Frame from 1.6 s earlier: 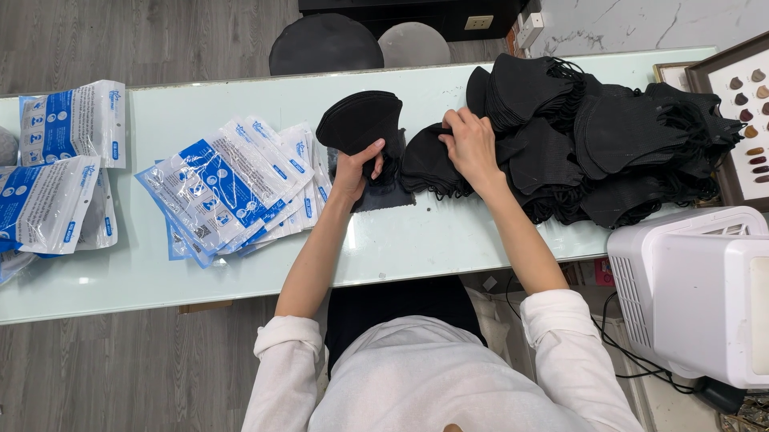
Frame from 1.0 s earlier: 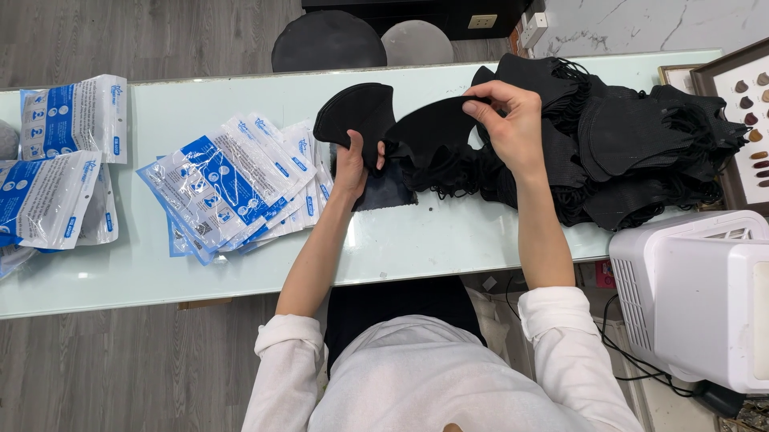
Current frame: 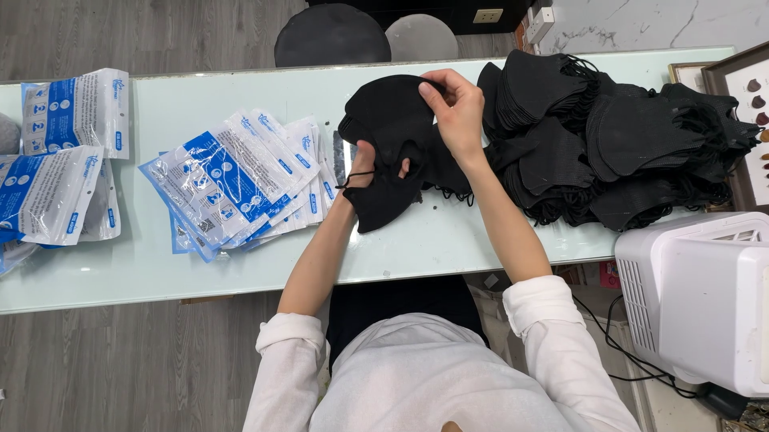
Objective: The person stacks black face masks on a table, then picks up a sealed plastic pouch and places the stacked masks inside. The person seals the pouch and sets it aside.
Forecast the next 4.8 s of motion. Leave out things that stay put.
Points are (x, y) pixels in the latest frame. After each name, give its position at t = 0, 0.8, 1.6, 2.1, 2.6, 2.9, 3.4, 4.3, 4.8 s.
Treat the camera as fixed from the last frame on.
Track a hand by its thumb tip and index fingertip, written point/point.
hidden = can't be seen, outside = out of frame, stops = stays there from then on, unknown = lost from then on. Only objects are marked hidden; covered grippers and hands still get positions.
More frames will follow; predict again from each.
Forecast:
black face mask: (381, 198) (390, 229) (386, 225) (406, 172) (397, 133) (385, 124) hidden hidden hidden
left hand: (359, 142)/(410, 155) (391, 135)/(386, 120) (390, 136)/(382, 119) (391, 132)/(383, 116) (343, 121)/(386, 106) (357, 128)/(405, 134) (405, 150)/(403, 147) (389, 136)/(380, 114) (387, 130)/(374, 112)
right hand: (421, 83)/(420, 81) (415, 214)/(408, 211) (416, 229)/(410, 229) (441, 167)/(431, 152) (430, 101)/(423, 94) (417, 92)/(413, 90) (403, 102)/(398, 81) (446, 156)/(446, 132) (471, 131)/(469, 128)

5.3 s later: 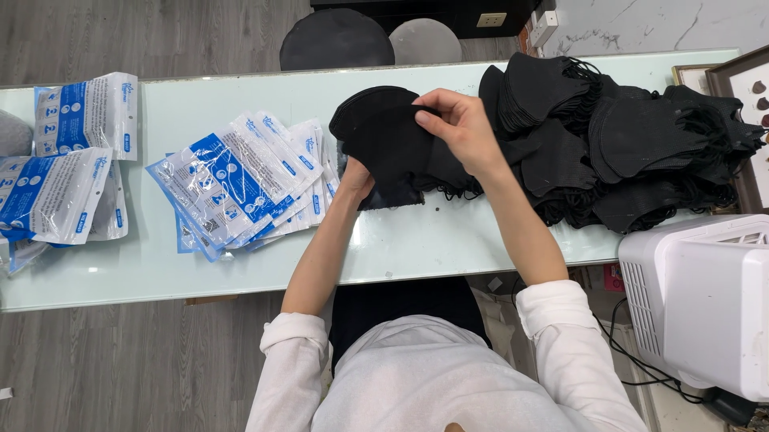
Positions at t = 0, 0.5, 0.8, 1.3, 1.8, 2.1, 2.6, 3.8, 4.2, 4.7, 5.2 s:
stack of black face masks: (367, 110) (375, 120) (379, 123) (381, 120) (373, 117) (370, 116) (366, 113) (378, 122) (372, 120) stops
black face mask: (392, 140) (385, 125) hidden hidden hidden hidden hidden hidden hidden hidden hidden
black face mask: hidden hidden hidden (442, 154) (440, 153) (440, 155) (424, 153) hidden hidden hidden hidden
black face mask: hidden hidden hidden hidden hidden hidden hidden (445, 154) (438, 155) (436, 153) (457, 140)
left hand: (364, 126)/(374, 115) (366, 128)/(394, 121) (402, 145)/(401, 138) (403, 147)/(401, 138) (396, 141)/(393, 127) (391, 138)/(382, 119) (379, 127)/(373, 115) (404, 148)/(402, 142) (400, 151)/(395, 137) (394, 148)/(390, 133) (390, 137)/(390, 130)
right hand: (413, 114)/(410, 106) (413, 100)/(414, 89) (402, 101)/(404, 79) (437, 103)/(434, 83) (449, 157)/(447, 126) (457, 146)/(459, 130) (439, 126)/(435, 118) (446, 107)/(438, 96) (447, 156)/(444, 131) (448, 152)/(452, 125) (483, 116)/(484, 107)

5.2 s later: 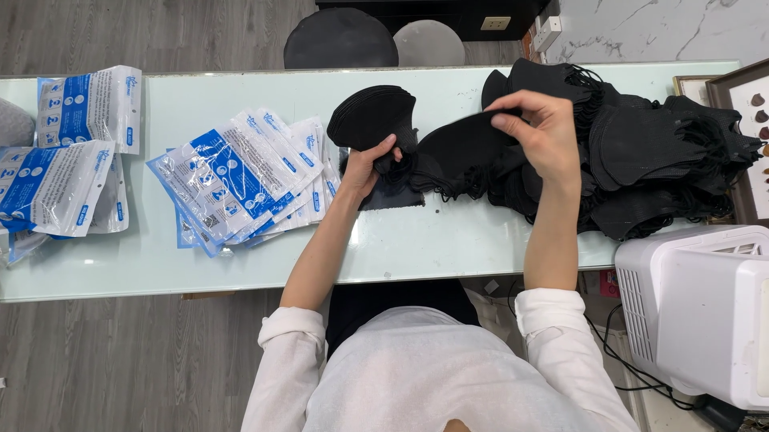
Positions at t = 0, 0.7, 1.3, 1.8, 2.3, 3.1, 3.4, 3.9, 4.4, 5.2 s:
stack of black face masks: (371, 116) (385, 126) (387, 126) (381, 124) (379, 123) (374, 119) (370, 114) (384, 125) (384, 125) (378, 122)
black face mask: (461, 142) (393, 131) hidden hidden hidden hidden hidden hidden hidden hidden
black face mask: hidden hidden (448, 155) (444, 155) (441, 155) (461, 128) (398, 134) hidden hidden hidden
left hand: (394, 137)/(394, 130) (390, 141)/(404, 132) (411, 157)/(406, 161) (405, 152)/(402, 152) (403, 149)/(403, 140) (390, 133)/(391, 125) (367, 122)/(382, 111) (396, 141)/(399, 126) (410, 156)/(407, 153) (401, 149)/(395, 127)
right hand: (488, 119)/(490, 109) (419, 108)/(419, 96) (447, 117)/(449, 92) (455, 156)/(455, 129) (453, 155)/(461, 129) (499, 109)/(499, 101) (431, 121)/(430, 113) (416, 117)/(420, 92) (418, 120)/(428, 85) (456, 159)/(461, 135)

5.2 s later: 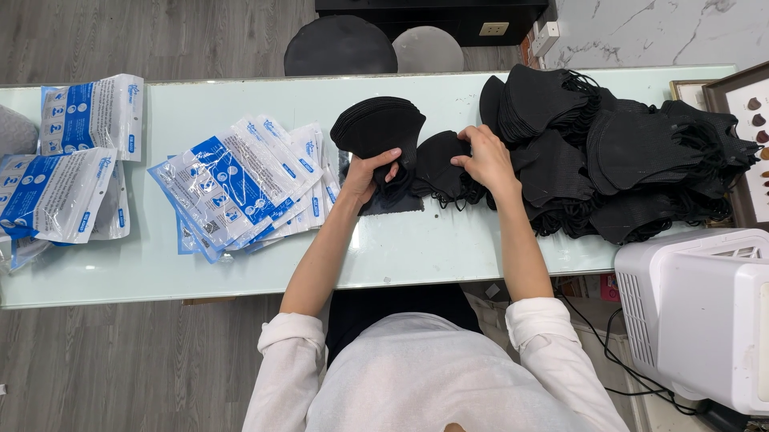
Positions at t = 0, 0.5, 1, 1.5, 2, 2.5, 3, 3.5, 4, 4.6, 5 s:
black face mask: (440, 160) (440, 160) (441, 160) (461, 131) (391, 138) hidden hidden hidden hidden hidden hidden
black face mask: hidden hidden hidden hidden hidden hidden (439, 161) (434, 162) (434, 161) (435, 163) (451, 139)
left hand: (400, 154)/(393, 132) (401, 154)/(394, 131) (399, 153)/(393, 131) (389, 138)/(389, 130) (345, 132)/(408, 136) (409, 167)/(404, 160) (400, 153)/(397, 154) (394, 152)/(391, 137) (394, 152)/(388, 134) (393, 151)/(388, 133) (388, 140)/(386, 128)
right hand: (455, 163)/(459, 139) (453, 163)/(459, 144) (456, 146)/(459, 147) (506, 99)/(508, 100) (428, 109)/(431, 114) (402, 125)/(406, 102) (445, 149)/(448, 120) (447, 164)/(447, 133) (446, 166)/(448, 137) (453, 156)/(458, 144) (480, 117)/(487, 105)

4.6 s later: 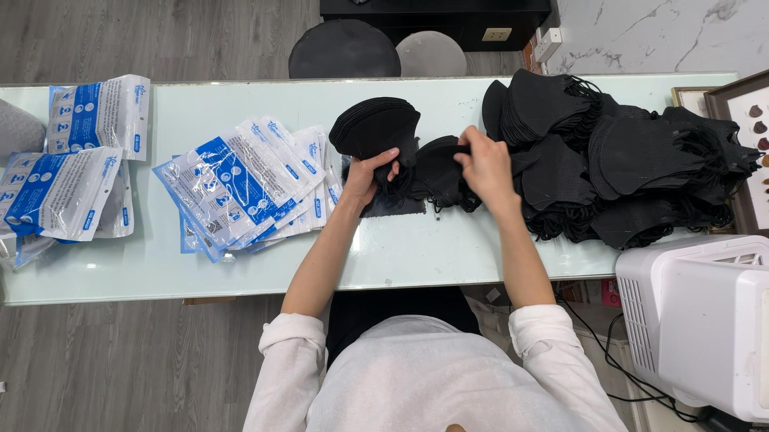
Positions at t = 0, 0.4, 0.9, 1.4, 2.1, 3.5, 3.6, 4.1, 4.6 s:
black face mask: (439, 166) (455, 142) (394, 139) hidden hidden hidden hidden hidden hidden
black face mask: hidden hidden hidden hidden (442, 163) (440, 163) (440, 163) (438, 143) (399, 143)
left hand: (397, 153)/(393, 136) (392, 142)/(391, 131) (343, 137)/(391, 126) (407, 165)/(406, 149) (408, 164)/(401, 147) (402, 158)/(396, 145) (400, 155)/(395, 141) (384, 141)/(389, 136) (358, 145)/(396, 133)
right hand: (457, 158)/(462, 147) (485, 120)/(491, 109) (420, 121)/(423, 117) (405, 128)/(410, 99) (449, 163)/(453, 126) (451, 159)/(456, 153) (453, 159)/(459, 151) (463, 124)/(472, 96) (422, 128)/(426, 115)

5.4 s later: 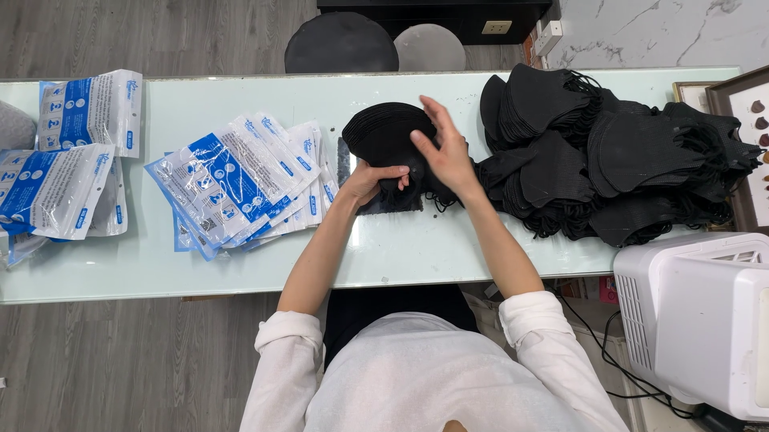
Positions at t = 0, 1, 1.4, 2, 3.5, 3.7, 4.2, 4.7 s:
stack of black face masks: (387, 133) (380, 129) (373, 127) (370, 122) (363, 132) (368, 129) (367, 132) (378, 130)
black face mask: hidden (440, 162) (449, 159) (401, 138) hidden hidden hidden hidden
left hand: (412, 173)/(409, 165) (403, 164)/(399, 162) (399, 157)/(397, 149) (360, 148)/(384, 125) (329, 126)/(335, 109) (341, 126)/(345, 111) (368, 132)/(344, 110) (378, 131)/(369, 128)
right hand: (411, 130)/(421, 95) (458, 160)/(457, 138) (477, 142)/(476, 134) (433, 120)/(433, 112) (370, 137)/(367, 112) (361, 146)/(370, 101) (371, 138)/(374, 127) (381, 139)/(389, 117)

